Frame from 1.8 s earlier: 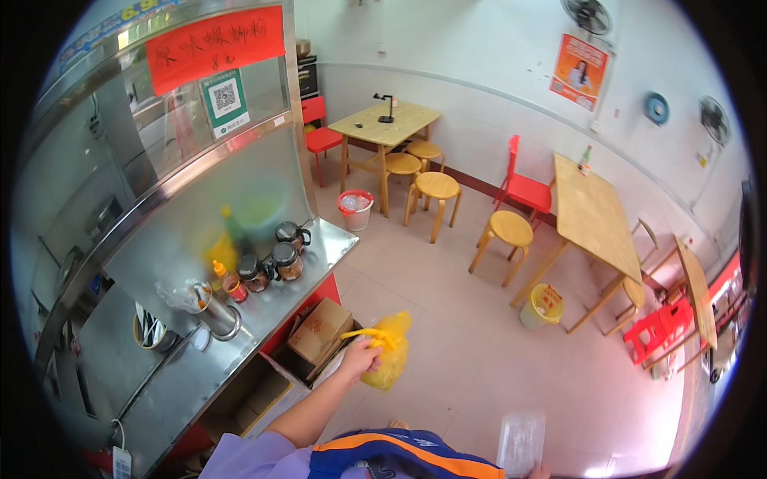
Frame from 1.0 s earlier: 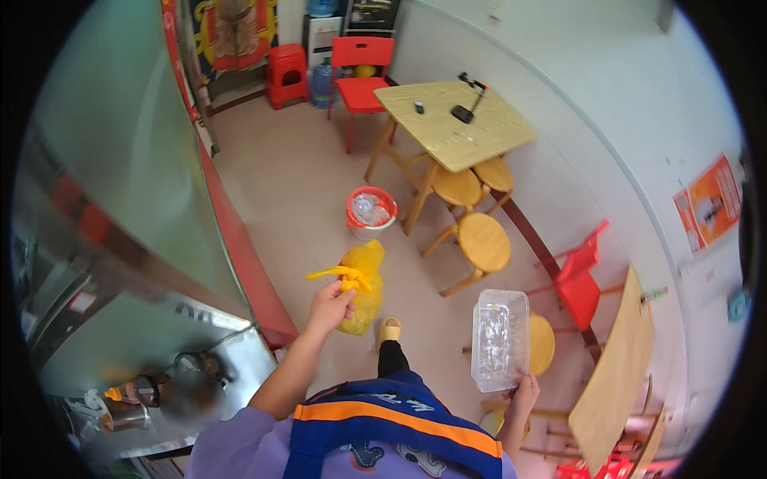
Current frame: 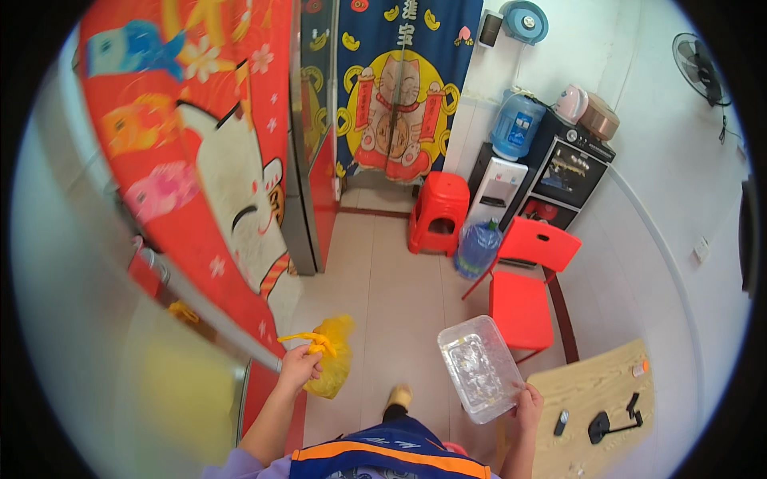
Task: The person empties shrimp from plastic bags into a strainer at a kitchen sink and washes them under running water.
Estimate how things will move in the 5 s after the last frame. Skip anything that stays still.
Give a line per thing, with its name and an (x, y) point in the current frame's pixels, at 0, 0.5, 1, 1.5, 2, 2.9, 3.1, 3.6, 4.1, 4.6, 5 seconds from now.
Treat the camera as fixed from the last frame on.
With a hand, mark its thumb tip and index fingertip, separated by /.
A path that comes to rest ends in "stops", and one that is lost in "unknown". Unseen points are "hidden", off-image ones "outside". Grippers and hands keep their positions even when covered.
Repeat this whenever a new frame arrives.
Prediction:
knotted yellow plastic bag: (328, 357) (341, 217) (382, 142) (396, 98) (359, 83) (321, 71) (317, 76) (317, 90) stops
clear plastic tray: (481, 368) (424, 204) (418, 156) (398, 116) (398, 94) (361, 98) (359, 101) (359, 101) (359, 101) (358, 109) (362, 95)
left hand: (319, 355)/(321, 355) (334, 208)/(334, 210) (381, 132)/(381, 133) (388, 91)/(388, 92) (355, 76)/(355, 77) (315, 66)/(315, 66) (311, 72)/(311, 73) (312, 88)/(311, 89) (365, 86)/(365, 87) (351, 101)/(348, 104) (360, 91)/(358, 91)
right hand: (520, 393)/(512, 386) (461, 198)/(454, 198) (439, 146)/(434, 146) (416, 105)/(413, 105) (406, 87)/(405, 87) (363, 90)/(362, 93) (359, 93)/(358, 95) (369, 76)/(371, 78) (372, 79)/(373, 81) (357, 87)/(357, 89) (361, 84)/(361, 86)

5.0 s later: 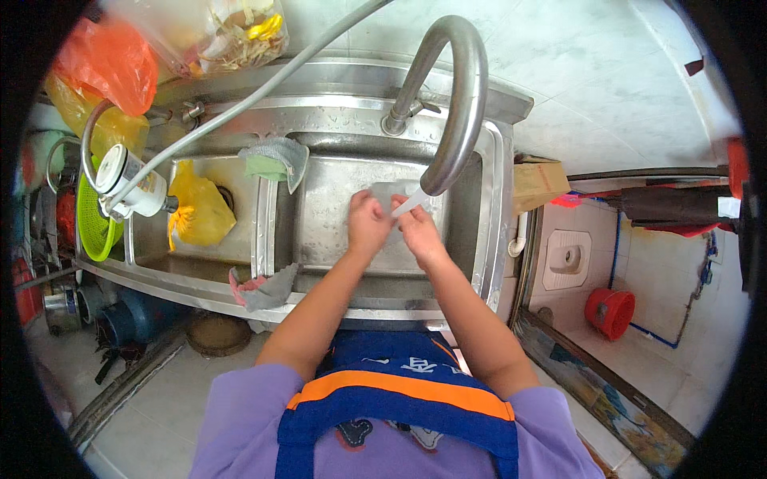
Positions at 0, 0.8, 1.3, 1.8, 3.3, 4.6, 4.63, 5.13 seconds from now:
clear plastic tray: (393, 204) (381, 209) (404, 194) (380, 220) hidden (381, 254) (381, 254) (383, 264)
green dishcloth: (276, 160) (276, 160) (276, 160) (269, 157) hidden (405, 237) (404, 237) (404, 246)
left hand: (388, 214)/(378, 211) (417, 244)/(412, 214) (411, 213)/(377, 191) (379, 236)/(354, 217) (393, 226)/(380, 196) (390, 234)/(378, 194) (388, 232)/(378, 193) (381, 198)/(379, 194)
right hand: (400, 205)/(394, 200) (425, 218)/(418, 214) (401, 177)/(396, 186) (284, 162)/(283, 148) (393, 209)/(394, 195) (403, 234)/(405, 225) (397, 228)/(400, 220) (404, 246)/(399, 235)

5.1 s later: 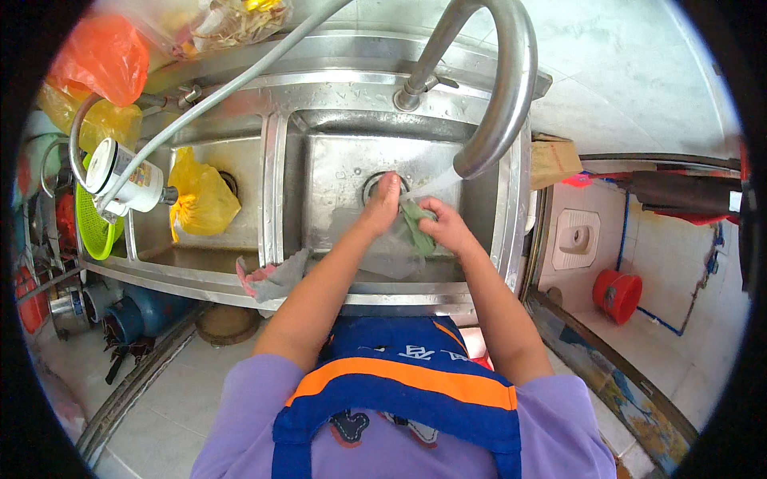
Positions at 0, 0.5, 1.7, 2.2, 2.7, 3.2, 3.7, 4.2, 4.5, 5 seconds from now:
clear plastic tray: (395, 245) (390, 238) (393, 232) (412, 253) (398, 196) (422, 205) (417, 188) (410, 211) (415, 216) (390, 210)
green dishcloth: (418, 228) (428, 242) (423, 220) (401, 254) (372, 196) (392, 214) (428, 207) (432, 217) (448, 210) (257, 187)
left hand: (394, 177)/(390, 173) (398, 177)/(395, 164) (373, 186)/(345, 189) (383, 232)/(357, 226) (384, 210)/(366, 176) (390, 209)/(379, 179) (390, 200)/(411, 171) (384, 222)/(400, 212) (383, 218)/(391, 205) (381, 215)/(355, 192)
right hand: (419, 228)/(413, 215) (407, 217)/(406, 202) (426, 243)/(436, 237) (406, 275)/(412, 267) (386, 207)/(381, 188) (389, 219)/(392, 196) (444, 203)/(440, 191) (447, 208)/(439, 199) (454, 204)/(443, 196) (280, 163)/(265, 160)

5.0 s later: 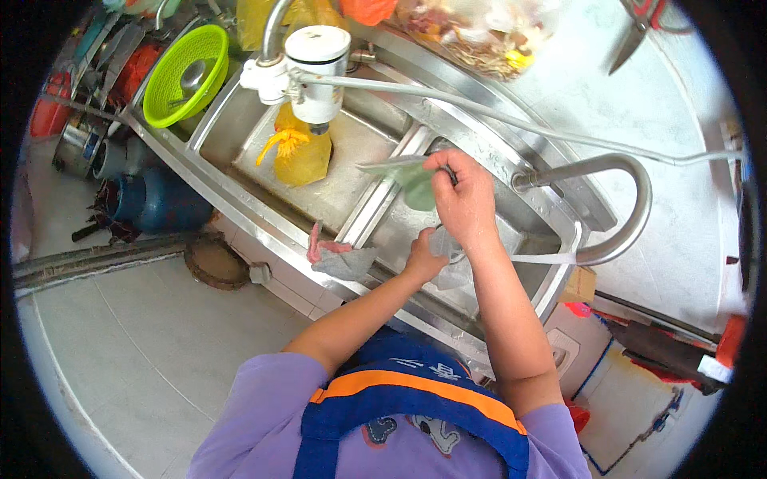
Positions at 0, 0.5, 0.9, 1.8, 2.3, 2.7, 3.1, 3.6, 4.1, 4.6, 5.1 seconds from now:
clear plastic tray: (453, 257) (452, 239) (479, 253) (448, 281) (455, 288) (468, 290) (446, 284) (497, 276) (470, 251) (404, 130) (385, 138)
green dishcloth: (410, 180) (409, 185) (409, 185) (409, 185) (416, 200) (426, 182) (413, 160) stops
left hand: (444, 257)/(432, 227) (441, 251)/(435, 228) (434, 229)/(432, 221) (358, 191)/(355, 170) (422, 225)/(421, 220) (406, 156)/(408, 157) (342, 156)/(341, 154) (478, 269)/(483, 237) (447, 264)/(467, 256) (398, 129)/(387, 121) (323, 162)/(320, 154)
right hand: (445, 176)/(434, 165) (463, 203)/(465, 187) (498, 268)/(512, 246) (460, 302)/(444, 284) (478, 329)/(474, 300) (491, 327)/(498, 298) (478, 299)/(492, 277) (491, 297)/(500, 286) (465, 281)/(473, 267) (509, 242)/(504, 248) (479, 228)/(474, 224)

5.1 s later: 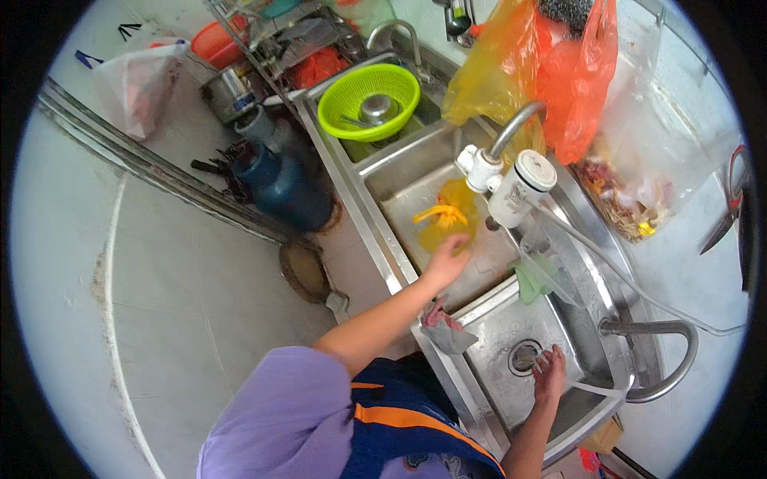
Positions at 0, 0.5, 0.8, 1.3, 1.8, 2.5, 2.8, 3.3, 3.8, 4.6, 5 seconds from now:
large orange colander: (219, 40) (219, 40) (219, 40) (219, 40) (219, 40) (214, 42) (198, 54) (225, 100) (216, 112) (345, 169) (345, 169)
pink plastic basin: hidden (233, 48) (233, 48) (233, 48) (233, 48) (230, 61) (215, 77) (245, 136) (296, 177) (278, 183) (311, 234)
beige plastic strainer: hidden hidden hidden hidden hidden hidden hidden hidden (298, 176) (289, 189) (309, 232)
left hand: (471, 247)/(469, 239) (269, 200)/(268, 206) (251, 144)/(251, 147) (221, 83)/(223, 83) (225, 53)/(225, 56) (209, 65)/(208, 67) (193, 78)/(191, 80) (216, 132)/(218, 133) (267, 184)/(270, 183) (250, 205)/(255, 194) (263, 238)/(268, 227)
right hand: (558, 353)/(555, 348) (530, 362)/(541, 351) (488, 280)/(504, 265) (341, 122)/(349, 115) (325, 118)/(330, 116) (303, 92)/(307, 89) (275, 80)/(277, 76) (248, 105)/(243, 84) (253, 124)/(250, 118) (287, 150)/(283, 136) (292, 277)/(303, 277)

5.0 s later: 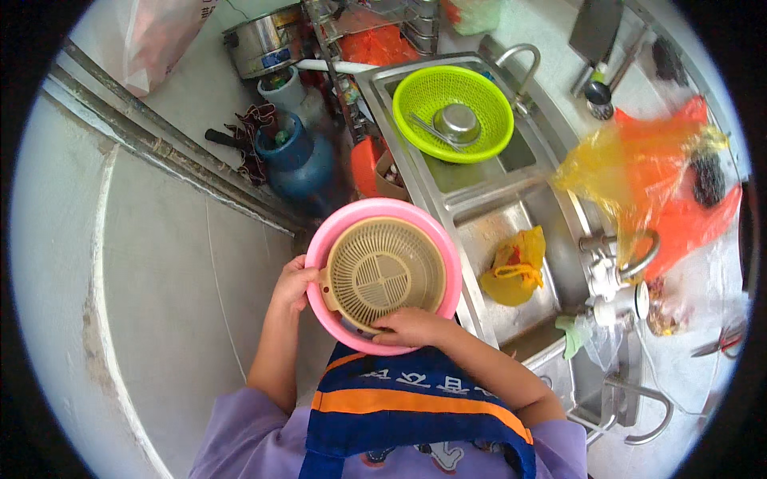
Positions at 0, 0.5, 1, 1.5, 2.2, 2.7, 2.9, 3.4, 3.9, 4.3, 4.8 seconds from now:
large orange colander: (366, 168) (366, 168) (366, 168) (366, 168) (366, 168) (370, 193) (369, 196) (298, 168) (312, 124) (339, 151) (305, 139)
pink plastic basin: (383, 277) (402, 304) (321, 239) (344, 256) (441, 214) (485, 203) (469, 205) (459, 212) (441, 103) (313, 125) (281, 113)
beige plastic strainer: (383, 275) (411, 318) (558, 407) (549, 399) (549, 399) (549, 399) (549, 399) (549, 399) (549, 399) hidden hidden
smaller orange mesh colander: hidden hidden hidden hidden (421, 174) (470, 183) (451, 180) (408, 182) (434, 191) (456, 200) (434, 152)
left hand: (320, 273)/(323, 257) (326, 293)/(332, 287) (260, 266)/(265, 252) (279, 264)/(285, 246) (349, 163)/(356, 173) (370, 171)/(369, 176) (358, 176)/(356, 177) (270, 158)/(268, 153) (238, 156)/(242, 142) (252, 170)/(257, 160) (257, 153)/(258, 150)
right hand: (374, 338)/(377, 331) (425, 387)/(424, 374) (537, 441)/(541, 429) (503, 363)/(515, 336) (454, 186)/(479, 180) (483, 182)/(508, 180) (476, 195)/(498, 194) (482, 244)/(496, 237) (502, 169)/(504, 157) (503, 228)/(530, 212) (458, 183)/(463, 175)

